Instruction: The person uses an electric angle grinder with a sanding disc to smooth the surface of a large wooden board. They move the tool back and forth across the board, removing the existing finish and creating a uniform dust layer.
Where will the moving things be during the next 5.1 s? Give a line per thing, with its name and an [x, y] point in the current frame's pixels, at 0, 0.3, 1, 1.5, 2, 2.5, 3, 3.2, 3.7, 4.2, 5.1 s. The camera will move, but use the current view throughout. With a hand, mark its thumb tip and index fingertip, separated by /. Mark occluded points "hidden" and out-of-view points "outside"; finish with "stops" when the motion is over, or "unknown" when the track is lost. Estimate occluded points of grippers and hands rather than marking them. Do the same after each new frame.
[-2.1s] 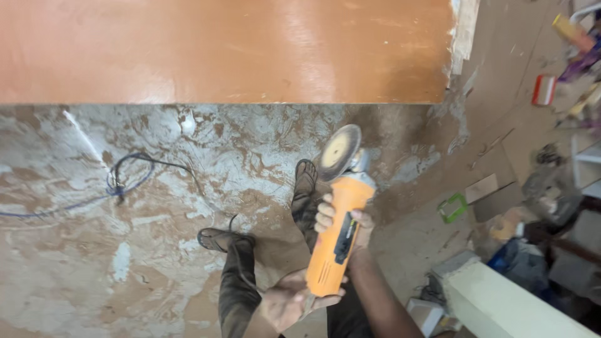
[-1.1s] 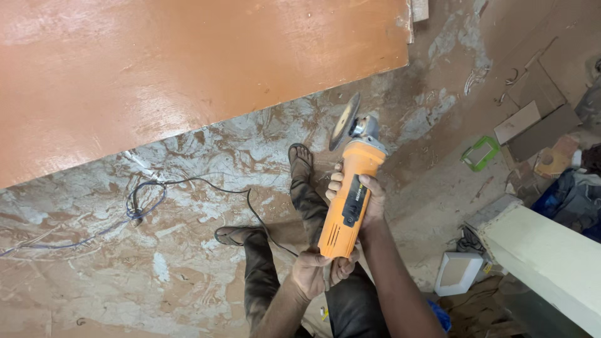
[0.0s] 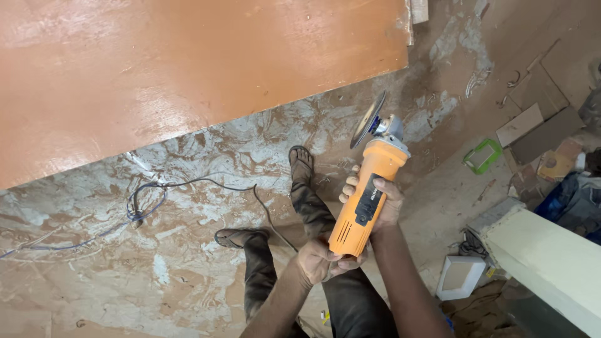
orange angle grinder with blue sanding disc: [375, 176] [372, 163] [242, 101] [310, 45] [321, 39] [337, 39] [342, 35] [337, 49] [298, 86] [315, 104] [368, 89]
left hand: [335, 255]/[359, 246] [341, 253]/[345, 225] [289, 138]/[263, 131] [341, 104]/[323, 89] [346, 96]/[316, 79] [349, 101]/[319, 85] [351, 97]/[328, 88] [350, 108]/[333, 92] [324, 140]/[295, 128] [330, 152]/[312, 156] [398, 133]/[376, 132]
right hand: [380, 182]/[358, 169] [364, 178]/[356, 165] [240, 133]/[258, 110] [294, 73]/[304, 55] [304, 65]/[314, 55] [318, 56]/[328, 45] [323, 54]/[332, 46] [319, 67]/[329, 58] [285, 105]/[298, 94] [299, 121]/[311, 113] [358, 115]/[372, 102]

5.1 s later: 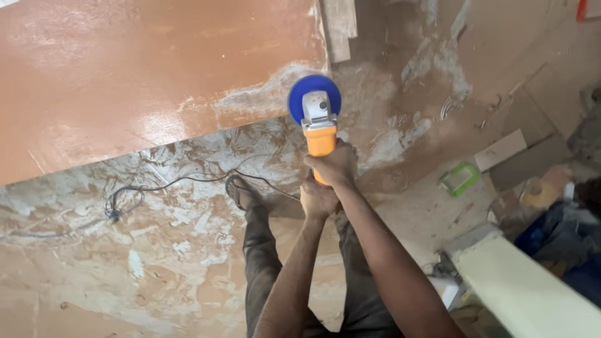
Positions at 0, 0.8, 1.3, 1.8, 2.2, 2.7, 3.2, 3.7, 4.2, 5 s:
orange angle grinder with blue sanding disc: [320, 135] [298, 152] [187, 131] [285, 118] [232, 124] [275, 132] [291, 117] [163, 138] [220, 119] [295, 116]
left hand: [343, 181]/[326, 176] [329, 182]/[314, 184] [234, 156]/[234, 160] [307, 163]/[299, 168] [269, 154]/[255, 161] [302, 159]/[303, 166] [316, 153]/[313, 160] [220, 147]/[230, 153] [260, 140]/[265, 152] [326, 158]/[315, 164]
right hand: [307, 158]/[323, 148] [291, 176]/[303, 159] [192, 162]/[205, 144] [283, 144]/[290, 137] [235, 151]/[243, 134] [279, 156]/[286, 142] [287, 144]/[296, 130] [179, 155]/[184, 134] [226, 148]/[226, 124] [280, 146]/[287, 126]

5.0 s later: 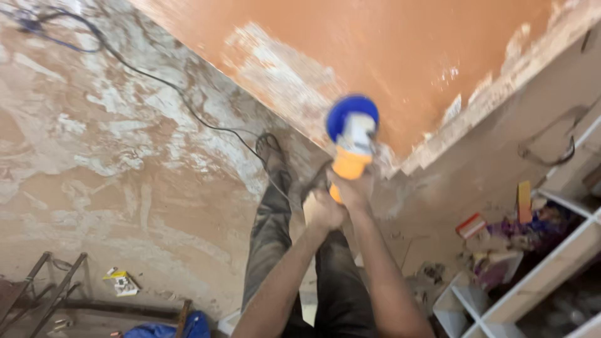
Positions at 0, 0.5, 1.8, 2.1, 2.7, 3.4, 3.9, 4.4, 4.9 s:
orange angle grinder with blue sanding disc: [351, 156] [319, 96] [501, 22] [513, 6] [428, 92] [406, 90] [477, 14] outside [524, 36]
left hand: [346, 201]/[327, 196] [329, 147]/[317, 153] [477, 86]/[449, 74] [534, 22]/[492, 17] [422, 138]/[401, 140] [399, 135]/[378, 133] [486, 63]/[456, 58] [532, 13]/[498, 12] [501, 86]/[473, 80]
right hand: [328, 169]/[342, 158] [299, 118]/[316, 108] [465, 40]/[480, 37] [502, 0]/outside [403, 103]/[413, 96] [382, 102]/[401, 95] [450, 38]/[461, 34] outside [493, 44]/[517, 42]

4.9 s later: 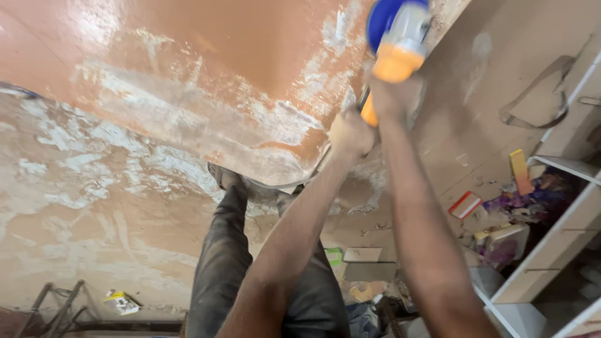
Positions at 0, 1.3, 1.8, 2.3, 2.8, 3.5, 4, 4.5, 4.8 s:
orange angle grinder with blue sanding disc: [395, 62] [290, 191] [304, 139] [252, 161] [304, 52] [286, 134] [297, 123] [381, 30] [321, 134]
left hand: [381, 115]/[361, 108] [284, 232]/[267, 220] [296, 188]/[281, 177] [268, 206]/[257, 200] [318, 106]/[301, 107] [306, 182]/[284, 175] [306, 176]/[287, 160] [365, 103]/[338, 91] [317, 188]/[300, 171]
right hand: [366, 74]/[394, 66] [272, 203]/[297, 199] [283, 150]/[303, 141] [237, 183]/[262, 170] [282, 70]/[315, 35] [267, 161]/[295, 142] [273, 147]/[309, 128] [357, 43]/[384, 23] [298, 146]/[331, 135]

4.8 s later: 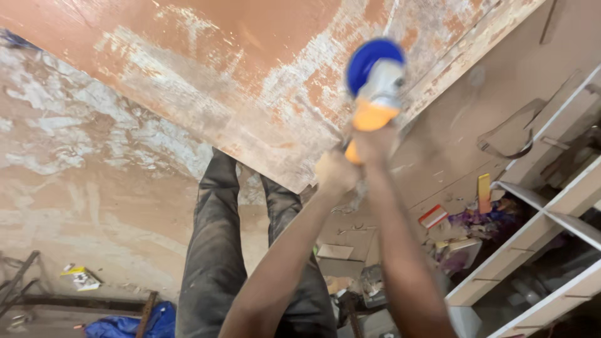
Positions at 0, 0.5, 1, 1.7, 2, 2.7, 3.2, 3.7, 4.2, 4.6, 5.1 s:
orange angle grinder with blue sanding disc: [373, 112] [298, 124] [394, 18] [290, 149] [322, 104] [418, 45] [269, 129] [427, 14] outside outside outside
left hand: [362, 161]/[344, 144] [316, 169]/[303, 161] [405, 46]/[376, 35] [301, 192]/[278, 177] [322, 158]/[299, 144] [393, 113]/[366, 99] [285, 173]/[272, 163] [402, 78]/[380, 45] outside outside outside
right hand: [347, 120]/[378, 116] [277, 140]/[306, 127] [376, 5]/outside [269, 158]/[301, 145] [294, 118]/[314, 109] [390, 53]/[411, 35] [263, 130]/[289, 123] [391, 24]/[432, 30] outside outside outside

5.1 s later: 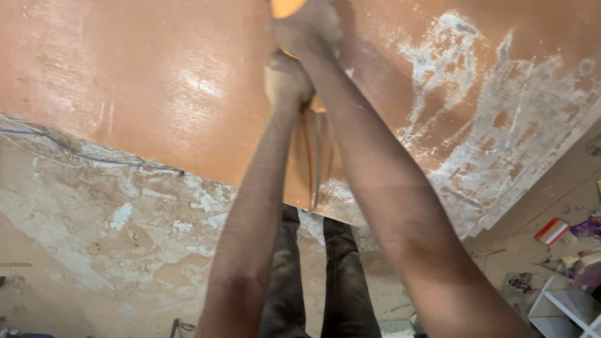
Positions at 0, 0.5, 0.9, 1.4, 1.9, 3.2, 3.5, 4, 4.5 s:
orange angle grinder with blue sanding disc: [289, 11] [361, 92] [293, 80] [327, 113] [282, 82] [303, 86] [352, 115] [360, 117] [397, 110]
left hand: [301, 52]/[293, 58] [357, 137]/[332, 119] [307, 125]/[290, 123] [332, 154]/[318, 149] [303, 130]/[282, 130] [315, 135]/[299, 131] [350, 170]/[328, 149] [365, 160]/[345, 145] [381, 146]/[367, 142]
right hand: [278, 30]/[307, 13] [331, 107]/[348, 102] [276, 102]/[296, 90] [308, 128]/[316, 120] [267, 101]/[279, 89] [288, 105]/[300, 92] [331, 129]/[343, 118] [339, 131]/[345, 123] [367, 135]/[377, 126]

